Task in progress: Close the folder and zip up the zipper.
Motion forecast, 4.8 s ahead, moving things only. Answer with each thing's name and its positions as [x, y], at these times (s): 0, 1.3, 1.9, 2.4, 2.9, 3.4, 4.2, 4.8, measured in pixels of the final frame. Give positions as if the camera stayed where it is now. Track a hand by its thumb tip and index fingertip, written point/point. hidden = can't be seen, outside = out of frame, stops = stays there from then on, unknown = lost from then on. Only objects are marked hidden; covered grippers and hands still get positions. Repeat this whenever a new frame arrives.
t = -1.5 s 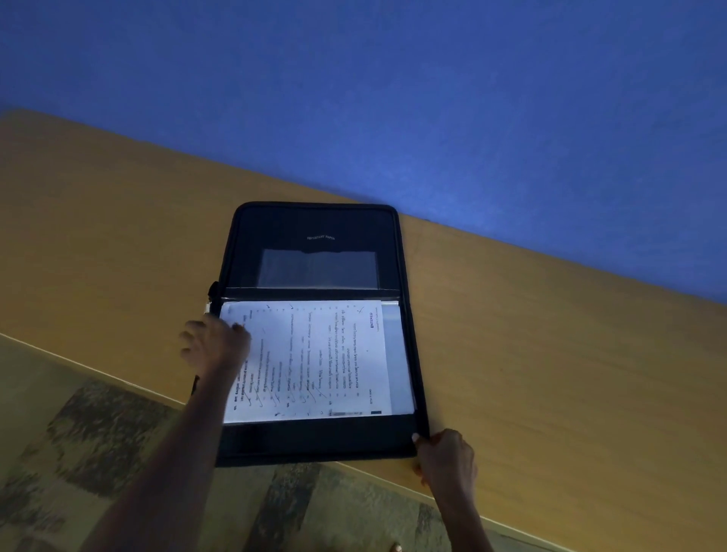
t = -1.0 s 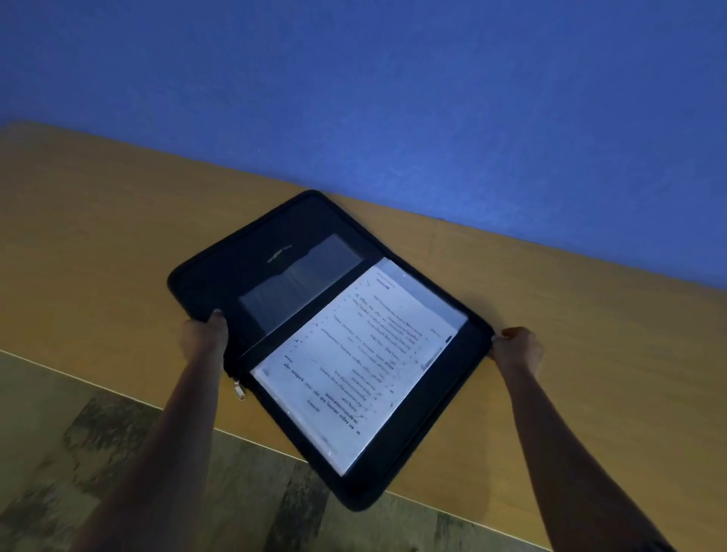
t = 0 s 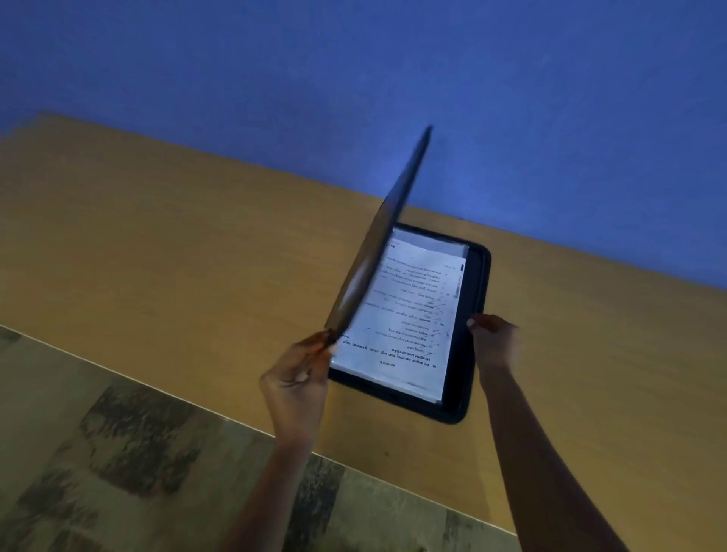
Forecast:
black zippered portfolio folder: [403, 305] [417, 305] [416, 310] [411, 311] [411, 311] [422, 314] stops
left hand: [333, 352]/[328, 336] [313, 376]/[325, 366] [325, 379]/[330, 374] [299, 369]/[314, 361] [431, 421]/[432, 367] [450, 413]/[445, 383] [466, 397]/[464, 379] [482, 388]/[472, 376]
right hand: [471, 323]/[472, 318] [425, 369]/[431, 371] [342, 398]/[341, 397] [465, 427]/[467, 429] [474, 429]/[476, 419] [501, 401]/[498, 395] [502, 388]/[502, 386] [498, 372]/[497, 366]

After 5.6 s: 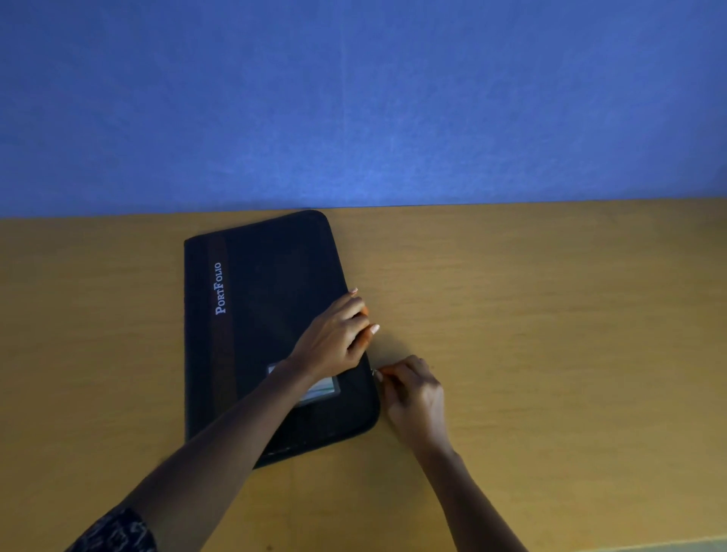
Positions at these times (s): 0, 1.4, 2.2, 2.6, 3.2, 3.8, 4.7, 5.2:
black zippered portfolio folder: [275, 332] [281, 327] [267, 310] [267, 312] [264, 323] [274, 351] [134, 332] [120, 326]
left hand: [375, 325]/[361, 333] [302, 226]/[295, 222] [346, 275]/[344, 258] unknown
right hand: [383, 377]/[382, 375] [349, 246]/[348, 243] [289, 221]/[288, 225] [211, 230]/[208, 236] [299, 226]/[300, 217] [349, 326]/[356, 338] [226, 339]/[232, 334] [212, 331]/[225, 331]

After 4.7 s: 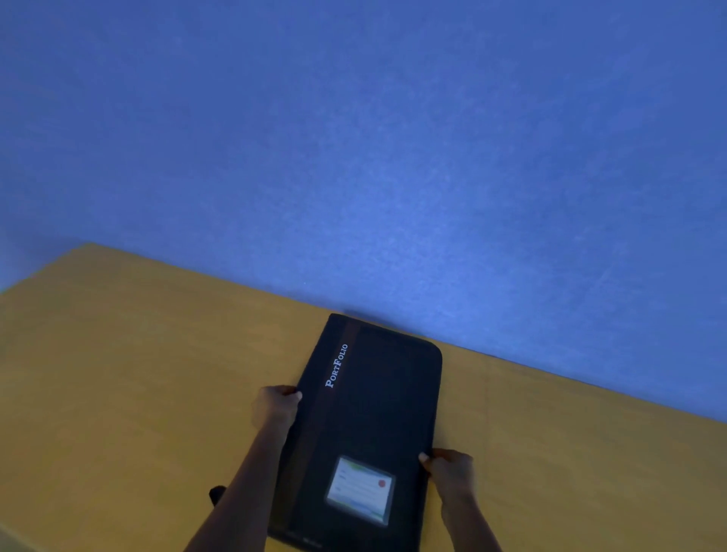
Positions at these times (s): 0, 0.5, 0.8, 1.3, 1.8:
black zippered portfolio folder: [363, 432] [340, 416] [337, 415] [338, 417] [332, 430]
left hand: [298, 394]/[294, 392] [283, 383]/[277, 381] [282, 386]/[276, 385] [284, 387]/[278, 390] [346, 404]/[327, 375]
right hand: [415, 461]/[419, 457] [390, 441]/[397, 444] [390, 434]/[394, 437] [389, 429]/[401, 437] [434, 437]/[440, 433]

